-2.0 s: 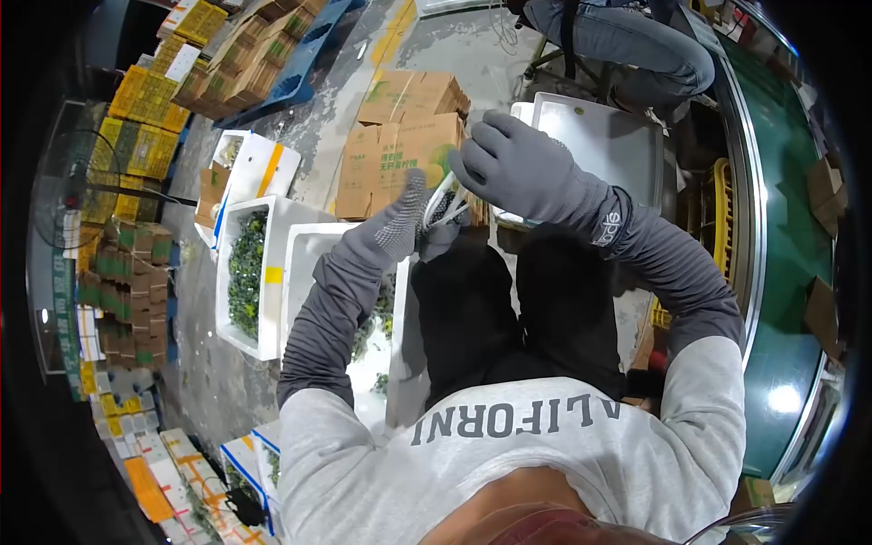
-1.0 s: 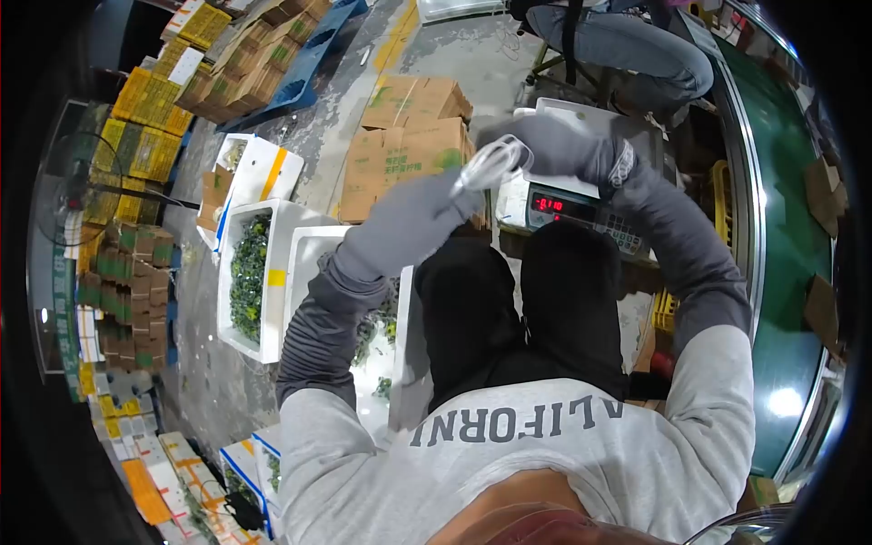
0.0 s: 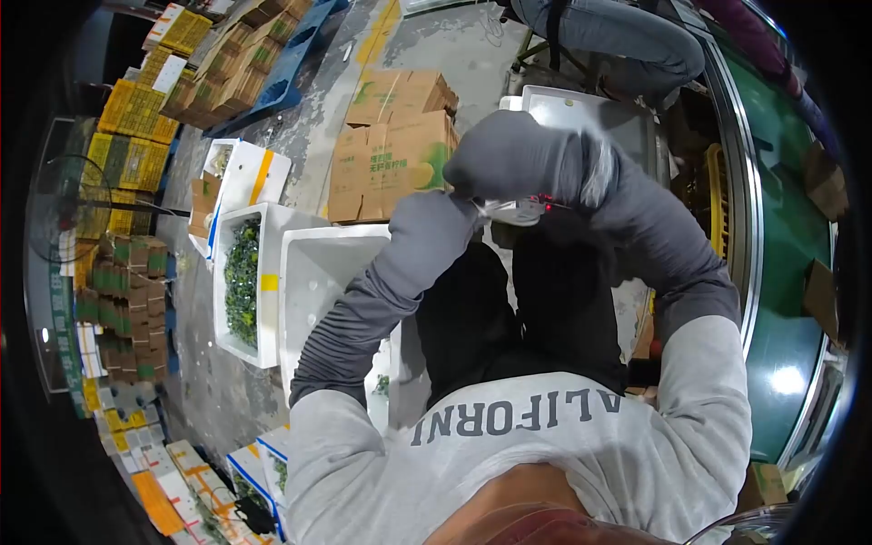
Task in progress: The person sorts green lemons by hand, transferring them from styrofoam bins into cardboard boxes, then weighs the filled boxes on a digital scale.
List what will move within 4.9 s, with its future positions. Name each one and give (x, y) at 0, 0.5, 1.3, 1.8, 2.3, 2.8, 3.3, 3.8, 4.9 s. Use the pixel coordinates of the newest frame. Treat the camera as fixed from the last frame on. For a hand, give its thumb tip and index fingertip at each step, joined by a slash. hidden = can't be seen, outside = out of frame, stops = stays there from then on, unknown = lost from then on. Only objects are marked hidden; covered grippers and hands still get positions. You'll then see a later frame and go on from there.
coiled white plastic strap: (499, 208) (424, 154) (450, 159) (444, 163) (461, 166) (476, 175) (438, 168) (500, 195) (435, 181)
left hand: (470, 211)/(452, 204) (409, 170)/(427, 163) (438, 183)/(470, 172) (425, 182)/(452, 163) (431, 182)/(459, 160) (449, 197)/(467, 171) (424, 189)/(446, 168) (477, 207)/(483, 184) (428, 198)/(446, 185)
right hand: (475, 193)/(472, 192) (462, 213)/(463, 210) (513, 178)/(496, 163) (483, 214)/(480, 203) (476, 206)/(465, 203) (492, 207)/(472, 195) (498, 195)/(492, 189) (517, 186)/(504, 179) (473, 209)/(482, 191)

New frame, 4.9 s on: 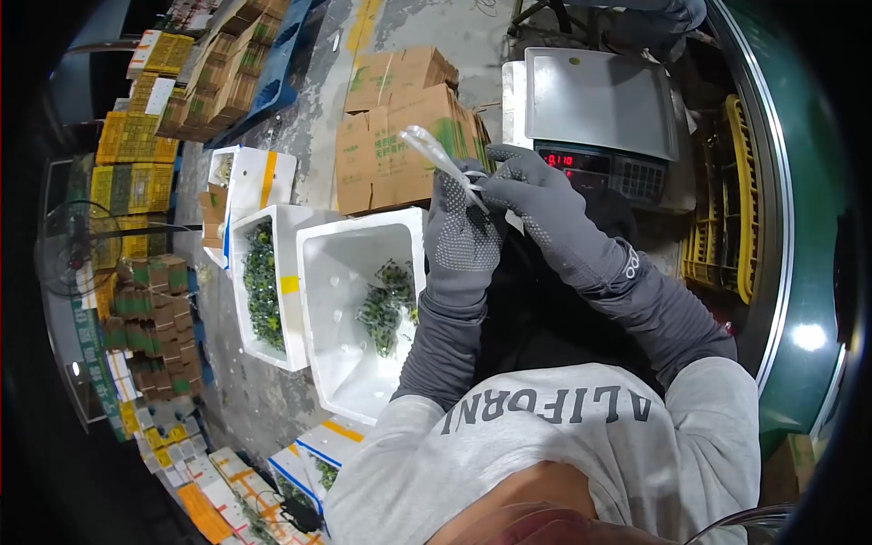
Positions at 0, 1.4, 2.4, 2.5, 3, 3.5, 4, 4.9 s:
coiled white plastic strap: (443, 161) (434, 148) (341, 198) (286, 186) hidden hidden hidden hidden
brown cardboard lemon box: (395, 151) (395, 151) (395, 151) (395, 151) (395, 151) (395, 151) (395, 156) (442, 98)
left hand: (438, 180)/(456, 163) (429, 177)/(461, 161) (348, 231)/(368, 207) (341, 249)/(356, 227) (355, 319)/(362, 310) (340, 251)/(327, 245) (353, 177)/(343, 173) (339, 111)/(362, 101)
right hand: (489, 186)/(496, 165) (477, 190)/(475, 161) (354, 188)/(339, 159) (309, 193)/(281, 162) (205, 235)/(176, 224) (409, 135)/(413, 93) (409, 158)/(418, 142) (463, 126)/(438, 96)

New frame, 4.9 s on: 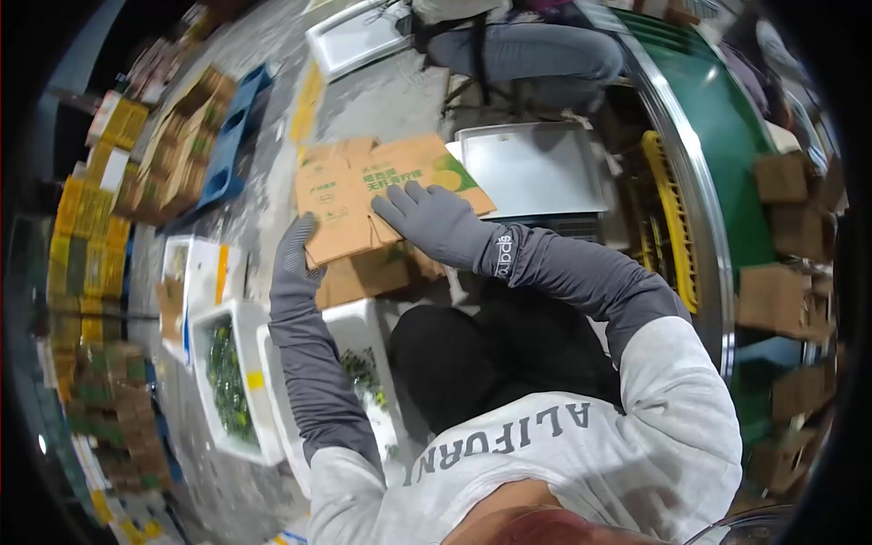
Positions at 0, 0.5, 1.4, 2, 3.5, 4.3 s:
brown cardboard lemon box: (388, 195) (495, 157) (536, 181) (533, 192) (303, 337) (351, 368)
plastic bag of green lemons: hidden hidden hidden hidden (352, 403) (378, 401)
left hand: (297, 214)/(316, 202) (489, 129)/(496, 133) (489, 142)/(491, 138) (508, 130)/(489, 115) (383, 370)/(382, 367) (360, 415)/(359, 411)
right hand: (411, 223)/(387, 197) (510, 152)/(507, 163) (535, 111)/(535, 89) (513, 118)/(515, 93) (271, 356)/(249, 301) (328, 364)/(333, 350)

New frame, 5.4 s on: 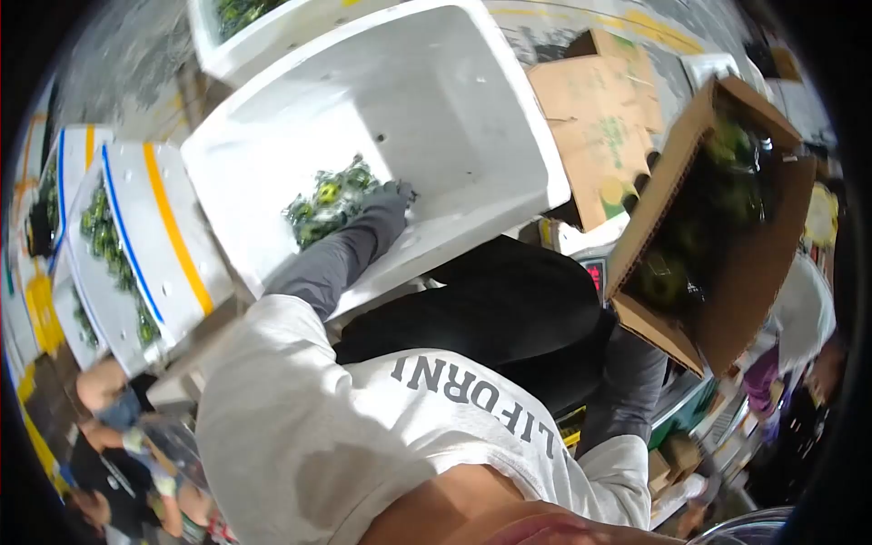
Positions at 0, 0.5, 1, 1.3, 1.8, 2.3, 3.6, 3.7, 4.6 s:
brown cardboard lemon box: (708, 225) (679, 352) (659, 355) (667, 340) (655, 322) (656, 323) (666, 312) (666, 312) (660, 306)
plastic bag of green lemons: (702, 225) (678, 353) (673, 343) (680, 341) (651, 317) (651, 317) hidden hidden hidden
small plastic bag of green lemons: (357, 191) (640, 121) hidden hidden hidden hidden hidden hidden hidden
left hand: (404, 214)/(402, 187) (585, 101)/(585, 63) (677, 388)/(693, 367) (685, 337)/(702, 308) (672, 305)/(693, 289) (680, 299)/(690, 278) (653, 302)/(652, 297) (657, 303)/(657, 299) (655, 297)/(658, 290)
right hand: (694, 255)/(678, 227) (681, 386)/(685, 360) (651, 403)/(659, 379) (643, 374)/(649, 348) (613, 360)/(608, 347) (668, 466)/(674, 455) (642, 313)/(638, 311) stops

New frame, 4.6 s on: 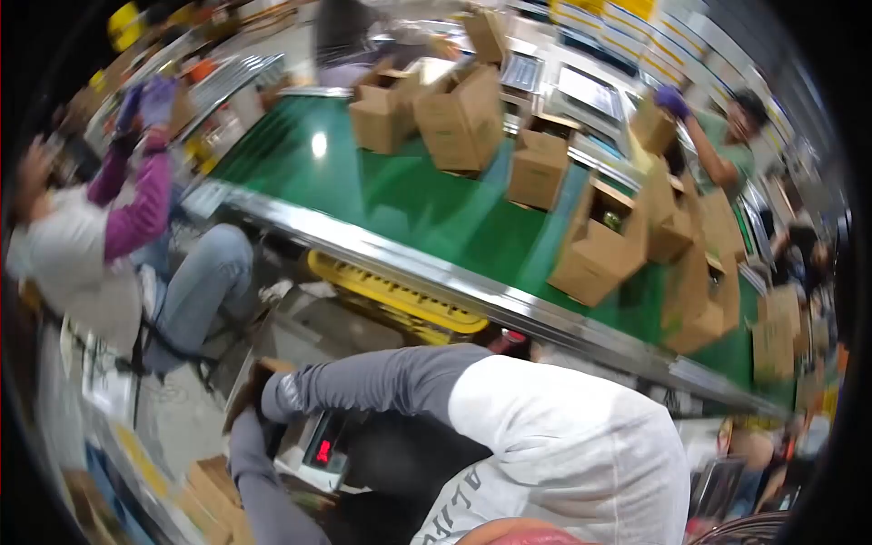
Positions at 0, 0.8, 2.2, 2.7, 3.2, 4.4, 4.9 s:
brown cardboard lemon box: (259, 391) (266, 392) (284, 400) (271, 390) (295, 291) (405, 193) hidden
left hand: (263, 411)/(256, 406) (266, 408)/(263, 402) (242, 424)/(233, 418) (252, 434)/(266, 428) (263, 332)/(269, 317) (363, 229)/(336, 212) (281, 488)/(251, 489)
right hand: (288, 416)/(286, 412) (277, 409)/(275, 404) (276, 360)/(278, 359) (286, 360)/(287, 361) (442, 313)/(435, 295) (507, 333)/(503, 300) (493, 328)/(492, 290)

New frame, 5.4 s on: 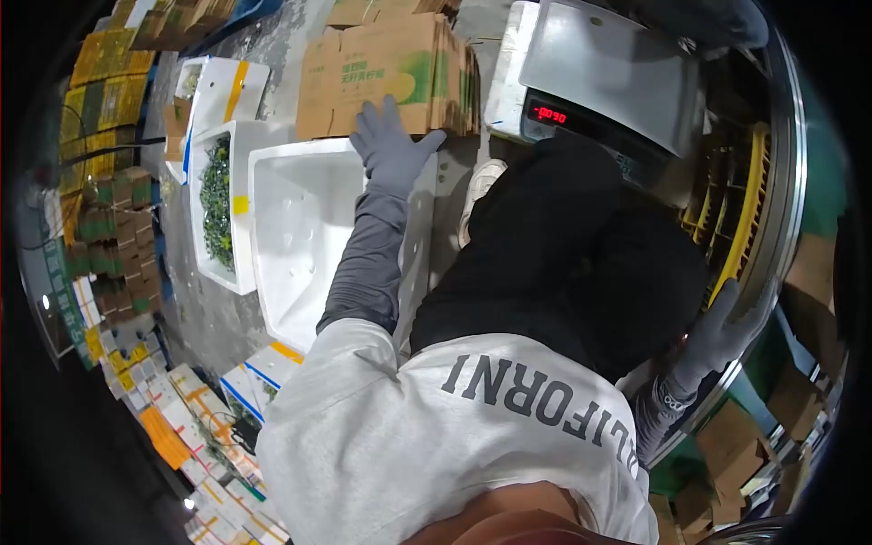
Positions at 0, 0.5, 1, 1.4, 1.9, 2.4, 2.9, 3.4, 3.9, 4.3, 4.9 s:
brown cardboard lemon box: (368, 76) (367, 80) (367, 75) (360, 71) (348, 50) outside (672, 85) (766, 162) (768, 150) (766, 176) (697, 54)
left hand: (433, 133)/(384, 98) (434, 126)/(403, 98) (423, 117)/(399, 84) (416, 114)/(405, 76) (347, 102)/(356, 66) outside (587, 20)/(602, 8) (600, 28)/(596, 16) (523, 93)/(517, 89) (471, 177)/(462, 174) (583, 48)/(574, 18)
right hand: (737, 283)/(770, 278) (705, 207)/(739, 183) (711, 298)/(751, 288) (708, 331)/(739, 326) (713, 320)/(741, 316) (722, 208)/(768, 200) (704, 165)/(723, 139) (761, 217)/(772, 214) (762, 244)/(769, 234) (754, 277)/(763, 257) (731, 141)/(722, 114)

